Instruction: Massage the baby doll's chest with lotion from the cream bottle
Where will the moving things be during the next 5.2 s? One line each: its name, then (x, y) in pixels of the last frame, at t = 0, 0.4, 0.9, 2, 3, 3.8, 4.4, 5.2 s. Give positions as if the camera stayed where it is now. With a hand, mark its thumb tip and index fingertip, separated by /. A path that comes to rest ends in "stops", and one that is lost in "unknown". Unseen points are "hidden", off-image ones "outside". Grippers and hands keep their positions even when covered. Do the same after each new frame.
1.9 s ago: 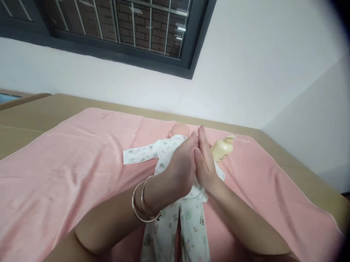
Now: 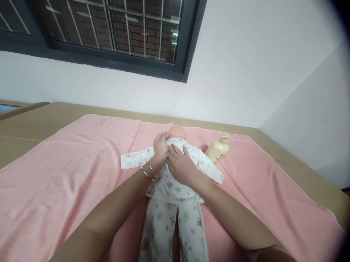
left hand: (164, 135)/(167, 133) (167, 135)/(170, 134) (172, 141)/(175, 137) (173, 147)/(175, 145) (176, 150)/(175, 150) (175, 148)/(172, 143) (176, 148)/(174, 145) (172, 148)/(170, 142)
right hand: (169, 161)/(165, 151) (173, 152)/(168, 146) (180, 146)/(180, 140) (183, 147)/(185, 144) (180, 155)/(179, 147) (181, 147)/(182, 141) (182, 148)/(182, 142) (180, 148)/(179, 142)

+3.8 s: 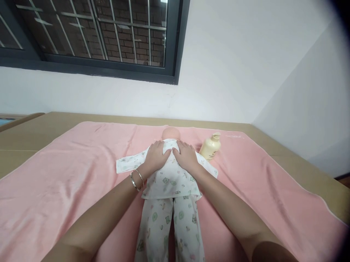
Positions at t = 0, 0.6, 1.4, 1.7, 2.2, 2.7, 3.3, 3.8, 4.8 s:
left hand: (169, 149)/(167, 145) (170, 149)/(168, 146) (166, 149)/(164, 143) (166, 149)/(163, 142) (167, 150)/(170, 146) (167, 149)/(162, 144) (169, 147)/(163, 146) (168, 150)/(170, 153) (168, 149)/(166, 143)
right hand: (174, 148)/(176, 141) (176, 148)/(176, 143) (173, 149)/(172, 143) (173, 148)/(174, 142) (171, 153)/(168, 147) (175, 149)/(178, 142) (175, 147)/(176, 141) (172, 155)/(169, 151) (177, 148)/(176, 144)

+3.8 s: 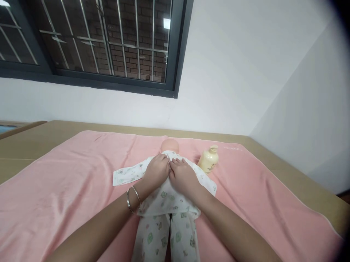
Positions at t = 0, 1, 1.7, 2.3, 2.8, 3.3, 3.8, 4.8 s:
left hand: (167, 162)/(169, 166) (167, 160)/(165, 155) (167, 161)/(166, 157) (168, 169)/(169, 160) (165, 157)/(165, 153) (170, 165)/(172, 159) (168, 167)/(169, 167) (164, 161)/(165, 154)
right hand: (171, 167)/(168, 162) (176, 160)/(175, 156) (177, 161)/(175, 155) (173, 171)/(174, 161) (177, 158)/(177, 154) (173, 168)/(170, 159) (174, 167)/(172, 159) (179, 159)/(180, 147)

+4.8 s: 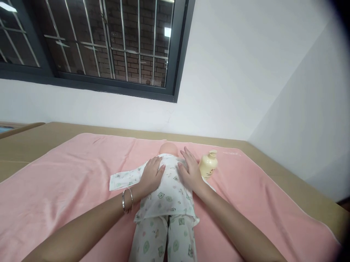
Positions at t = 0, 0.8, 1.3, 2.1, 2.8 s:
left hand: (163, 165)/(164, 158) (161, 166)/(164, 158) (164, 165)/(165, 158) (200, 144)/(206, 145) (196, 144)/(208, 149)
right hand: (178, 163)/(179, 152) (169, 176)/(168, 159) (167, 176)/(165, 163) (216, 157)/(209, 150) (214, 154)/(208, 152)

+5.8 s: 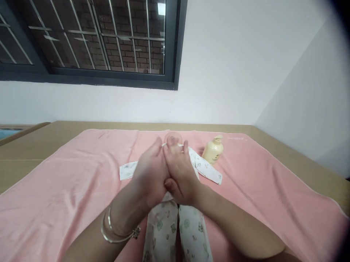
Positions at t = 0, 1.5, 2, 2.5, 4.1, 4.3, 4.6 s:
left hand: (166, 137)/(184, 135) (160, 143)/(166, 144) (160, 143)/(166, 144) (167, 149)/(171, 145) (172, 150)/(171, 148) (173, 160)/(175, 153) (170, 152)/(175, 153)
right hand: (162, 183)/(165, 146) (168, 160)/(165, 149) (166, 165)/(161, 156) (179, 150)/(181, 152) (180, 148)/(180, 151) (178, 152)/(178, 151) (179, 155)/(177, 158)

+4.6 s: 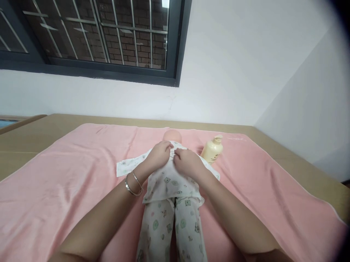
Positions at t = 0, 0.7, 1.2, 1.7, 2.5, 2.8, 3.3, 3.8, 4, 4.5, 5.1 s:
left hand: (169, 150)/(174, 151) (170, 149)/(169, 146) (170, 150)/(171, 147) (170, 149)/(171, 146) (170, 152)/(172, 148) (170, 150)/(167, 145) (165, 152)/(172, 149) (167, 150)/(166, 144) stops
right hand: (177, 154)/(175, 157) (179, 149)/(180, 149) (180, 149)/(180, 148) (180, 149)/(180, 147) (177, 152)/(175, 152) (177, 149)/(176, 144) (176, 155)/(172, 155) (176, 151)/(178, 144) stops

